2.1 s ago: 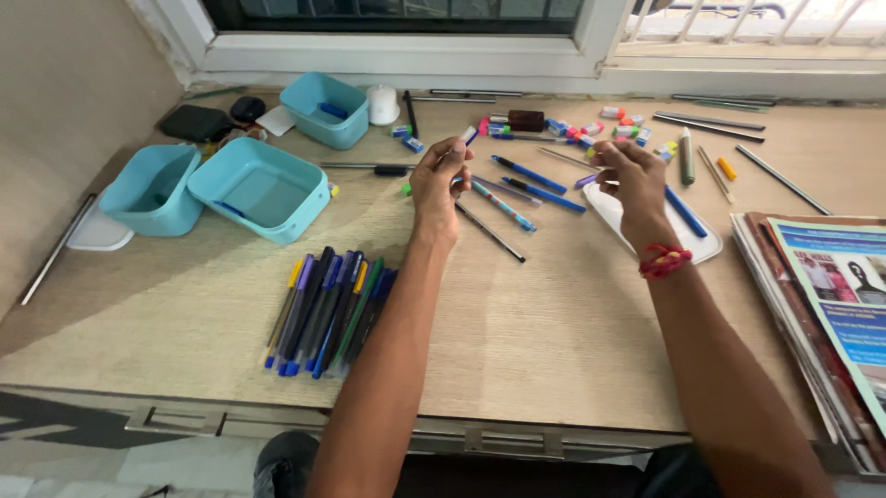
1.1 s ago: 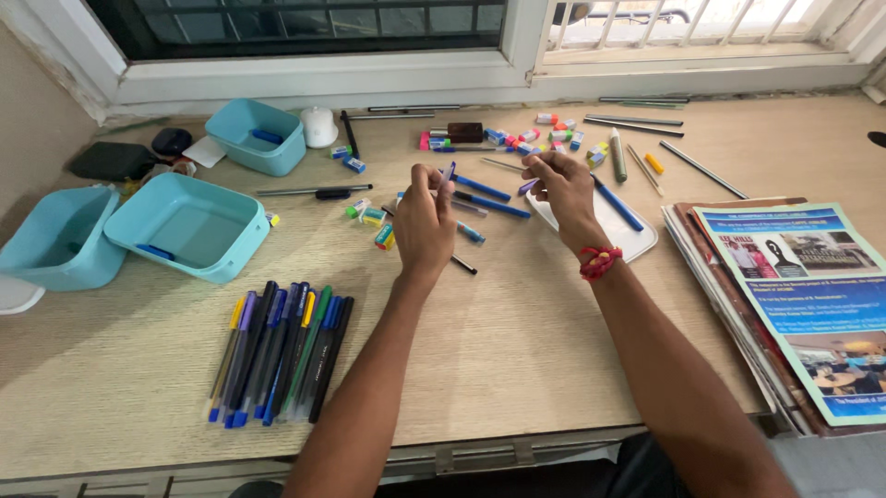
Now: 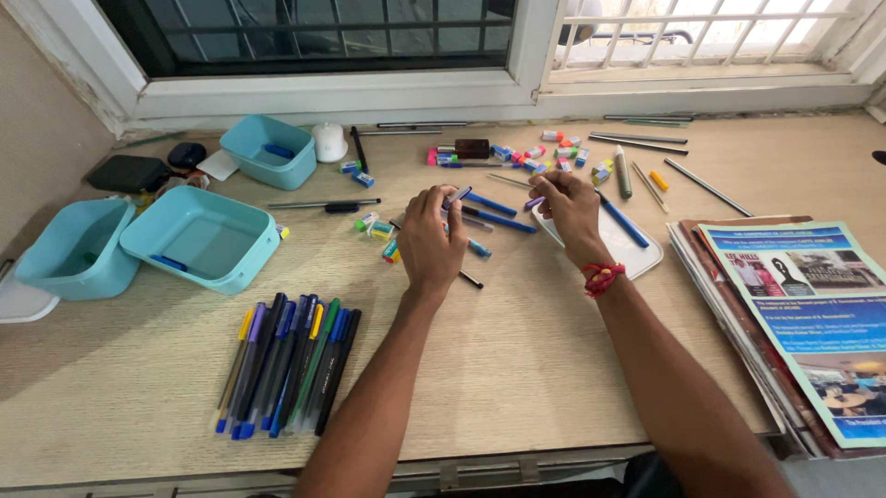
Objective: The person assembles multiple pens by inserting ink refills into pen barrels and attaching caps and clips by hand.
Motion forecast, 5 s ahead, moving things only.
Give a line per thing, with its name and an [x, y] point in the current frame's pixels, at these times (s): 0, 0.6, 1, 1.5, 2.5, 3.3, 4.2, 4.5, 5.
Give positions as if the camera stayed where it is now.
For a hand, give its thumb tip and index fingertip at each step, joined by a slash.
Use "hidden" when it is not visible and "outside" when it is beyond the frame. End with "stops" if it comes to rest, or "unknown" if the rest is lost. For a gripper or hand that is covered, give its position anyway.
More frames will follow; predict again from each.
dark blue translucent pen cap: [460, 195] [442, 190] [436, 190] [429, 190] [442, 198] [453, 211] [436, 195] hidden hidden
clear pen with blue end: [473, 165] [473, 165] [470, 163] [464, 163] [489, 199] [490, 214] [476, 181] [422, 161] [400, 155]
thin pen with black end: [471, 278] [471, 278] [471, 278] [471, 278] [471, 278] [471, 278] [471, 278] [471, 278] [438, 233]
left hand: [456, 201]/[452, 191] [434, 193]/[431, 190] [428, 194]/[426, 192] [425, 197]/[425, 184] [435, 201]/[441, 196] [483, 211]/[469, 206] [452, 188]/[432, 194] [411, 192]/[410, 199] [393, 189]/[393, 186]
right hand: [539, 180]/[532, 181] [525, 182]/[521, 179] [494, 166]/[490, 154] [485, 167]/[481, 162] [522, 206]/[496, 186] [493, 217]/[479, 202] [500, 179]/[515, 156] [470, 214]/[474, 200] [469, 255]/[455, 245]

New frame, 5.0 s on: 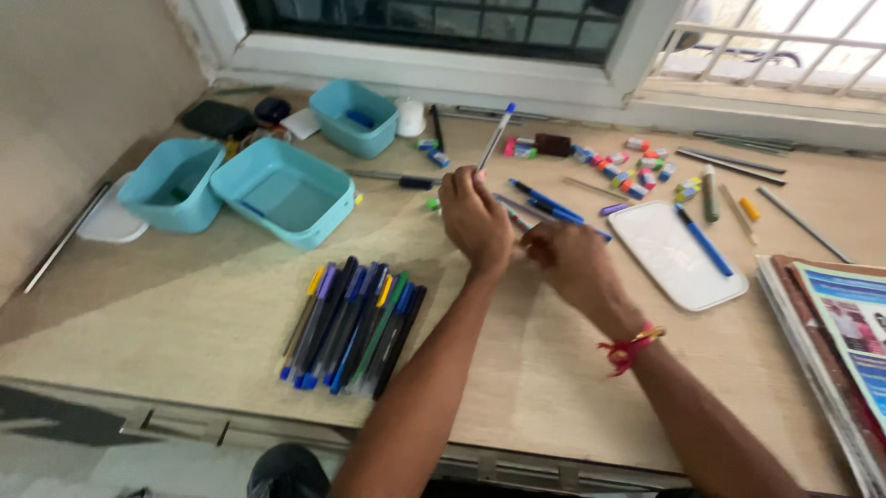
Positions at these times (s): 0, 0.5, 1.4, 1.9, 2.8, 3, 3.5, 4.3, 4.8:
dark blue translucent pen cap: hidden hidden hidden hidden [430, 287] [443, 293] stops
clear pen with blue end: [494, 141] [505, 144] [513, 157] [551, 177] [408, 339] [420, 339] stops
thin pen with black end: [519, 225] [560, 119] [583, 139] stops
left hand: [478, 174]/[478, 171] [484, 170]/[484, 172] [493, 181]/[493, 171] [530, 192]/[532, 182] [436, 341]/[432, 331] [447, 341]/[443, 331] [555, 297]/[540, 300] [543, 224]/[544, 225] [546, 216]/[548, 217]
right hand: [540, 253]/[527, 241] [599, 135]/[587, 135] [572, 233]/[570, 227] [572, 260]/[569, 253] [578, 260]/[575, 254] [578, 257]/[578, 251] [587, 243]/[586, 237] [627, 230]/[626, 221] [607, 237]/[604, 234]

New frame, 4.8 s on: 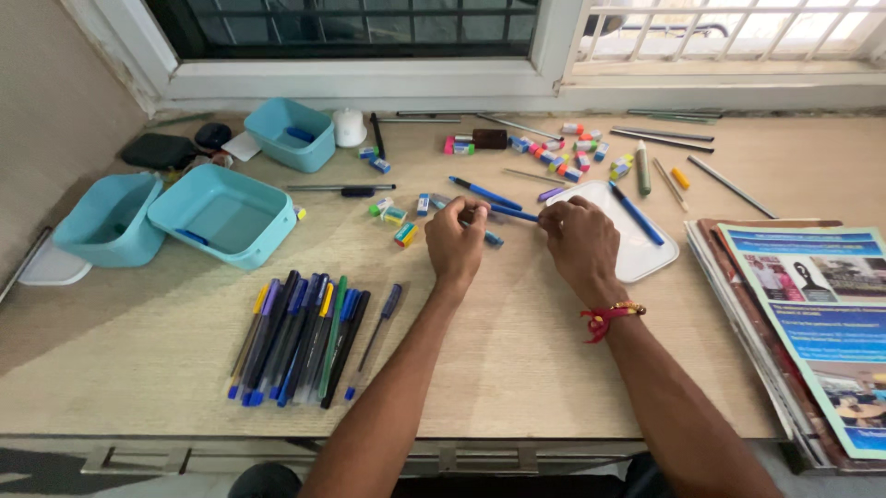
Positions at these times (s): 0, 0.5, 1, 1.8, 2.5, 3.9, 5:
blue pen with black grip: [515, 213] [482, 174] [458, 168] [460, 188] [469, 213] [510, 194] [510, 194]
left hand: [482, 206]/[485, 207] [508, 209]/[504, 197] [484, 196]/[472, 192] [471, 208]/[457, 193] [482, 214]/[465, 204] [485, 211]/[484, 212] [483, 208]/[481, 210]
right hand: [544, 220]/[541, 216] [511, 221]/[505, 225] [517, 223]/[511, 221] [525, 221]/[525, 216] [526, 224]/[525, 218] [542, 214]/[539, 208] [692, 120]/[693, 115]

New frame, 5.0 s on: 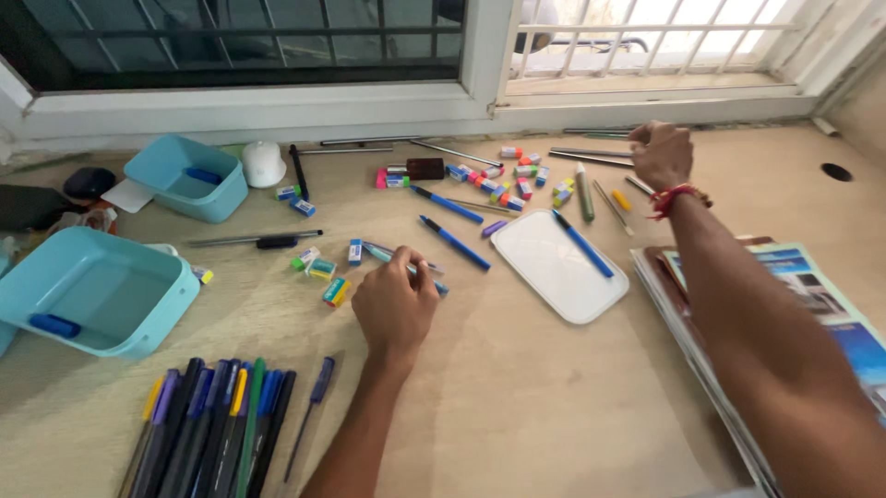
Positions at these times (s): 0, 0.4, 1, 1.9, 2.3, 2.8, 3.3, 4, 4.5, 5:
purple pen cap: [493, 228] [493, 228] [493, 228] [493, 228] [464, 230] [422, 232] [386, 235] [352, 242] [358, 234] [382, 243]
thin green pen: [601, 134] [591, 134] [580, 120] [486, 372] stops
thin purple pen barrel: [393, 255] [393, 255] [393, 255] [393, 255] [393, 255] [393, 255] [393, 255] [425, 233] [424, 235] [428, 247]
left hand: [422, 263]/[421, 264] [420, 259]/[418, 263] [417, 259]/[417, 261] [392, 259]/[392, 263] [372, 254]/[373, 255] [412, 259]/[403, 251] [391, 251]/[380, 231] [353, 250]/[340, 236] [359, 242]/[344, 229] [392, 249]/[384, 242]
right hand: [631, 143]/[632, 137] [612, 143]/[608, 130] [607, 126]/[596, 124] [514, 251]/[505, 241] [488, 242]/[481, 235] [425, 244]/[422, 233] [438, 255]/[430, 241] [461, 243]/[444, 233] [463, 241]/[441, 225] [462, 247]/[433, 236]

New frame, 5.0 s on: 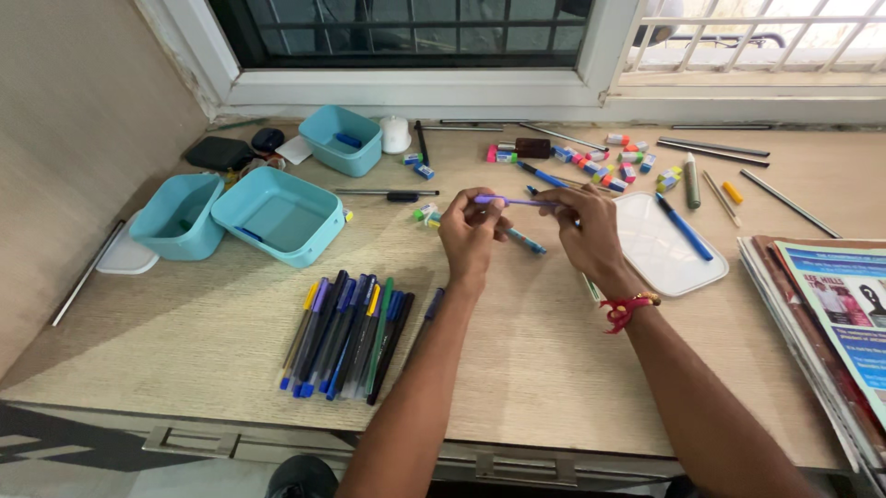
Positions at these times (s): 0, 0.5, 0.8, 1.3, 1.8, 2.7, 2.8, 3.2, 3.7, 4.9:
purple pen cap: [489, 199] [479, 205] [486, 197] [532, 201] [543, 195] [446, 265] [419, 285] [423, 298] [415, 306] [415, 306]
thin purple pen barrel: [530, 203] [516, 210] [516, 220] [540, 232] [541, 234] [437, 291] [433, 296] [420, 316] [403, 340] [403, 340]
left hand: [500, 201]/[494, 194] [498, 205]/[498, 209] [500, 201]/[504, 209] [538, 217]/[530, 207] [541, 214]/[536, 207] [444, 286]/[436, 271] [421, 307]/[413, 298] [423, 313]/[415, 311] [530, 232]/[527, 230] [524, 214]/[522, 217]
right hand: [561, 205]/[537, 193] [551, 219]/[525, 203] [535, 231]/[512, 231] [553, 188]/[537, 230] [565, 180]/[542, 224] [522, 214]/[510, 229] [521, 215]/[509, 230] [525, 213]/[511, 230] [531, 210]/[520, 221] [724, 189]/[729, 179]

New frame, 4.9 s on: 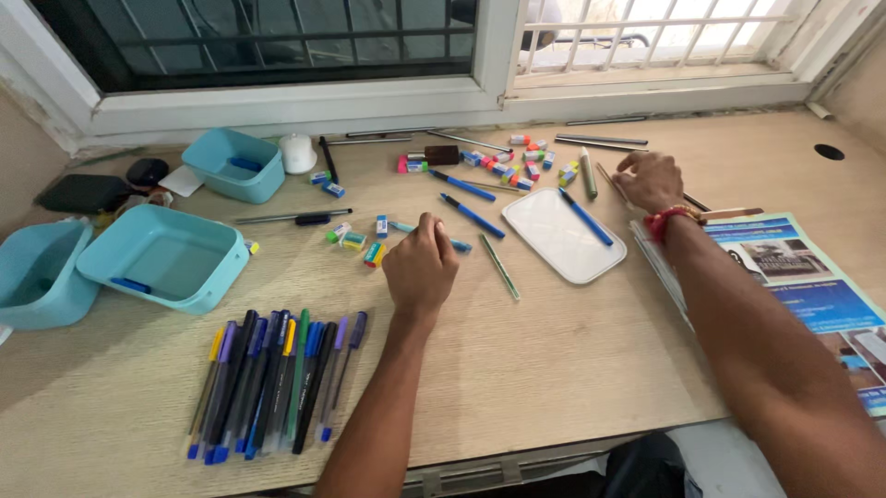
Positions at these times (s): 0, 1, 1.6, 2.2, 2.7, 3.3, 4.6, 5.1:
yellow pen cap: hidden hidden hidden [450, 226] [440, 223] [399, 211] [404, 220] [374, 253]
thin yellow pen barrel: [612, 184] [597, 185] [598, 182] [443, 196] [439, 203] [472, 211] [435, 226] [394, 288]
left hand: [438, 224]/[437, 227] [436, 223]/[435, 226] [434, 223]/[433, 226] [429, 220]/[424, 202] [429, 214]/[435, 209] [389, 207]/[396, 205] [399, 210]/[406, 210] [367, 215]/[372, 222]
right hand: [615, 178]/[618, 169] [600, 187]/[616, 183] [603, 189]/[625, 179] [457, 205]/[452, 210] [451, 208]/[449, 212] [473, 210]/[469, 200] [440, 226]/[438, 217] [454, 212]/[445, 225]

